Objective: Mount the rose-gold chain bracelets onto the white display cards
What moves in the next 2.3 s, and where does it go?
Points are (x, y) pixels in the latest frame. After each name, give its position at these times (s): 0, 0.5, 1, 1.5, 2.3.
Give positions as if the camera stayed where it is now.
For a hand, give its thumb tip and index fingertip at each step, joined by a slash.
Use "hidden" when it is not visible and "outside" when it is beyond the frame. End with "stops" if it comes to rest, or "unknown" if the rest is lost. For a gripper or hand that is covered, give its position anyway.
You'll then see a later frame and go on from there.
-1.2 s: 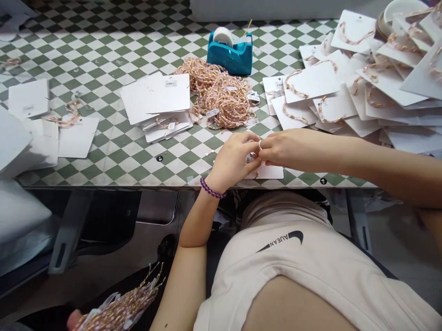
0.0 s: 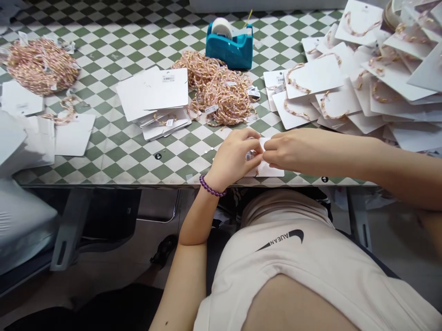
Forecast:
right hand: (287, 154)/(284, 167) (265, 155)/(267, 155) (265, 156)/(269, 157) (261, 155)/(266, 154) (265, 150)/(261, 151)

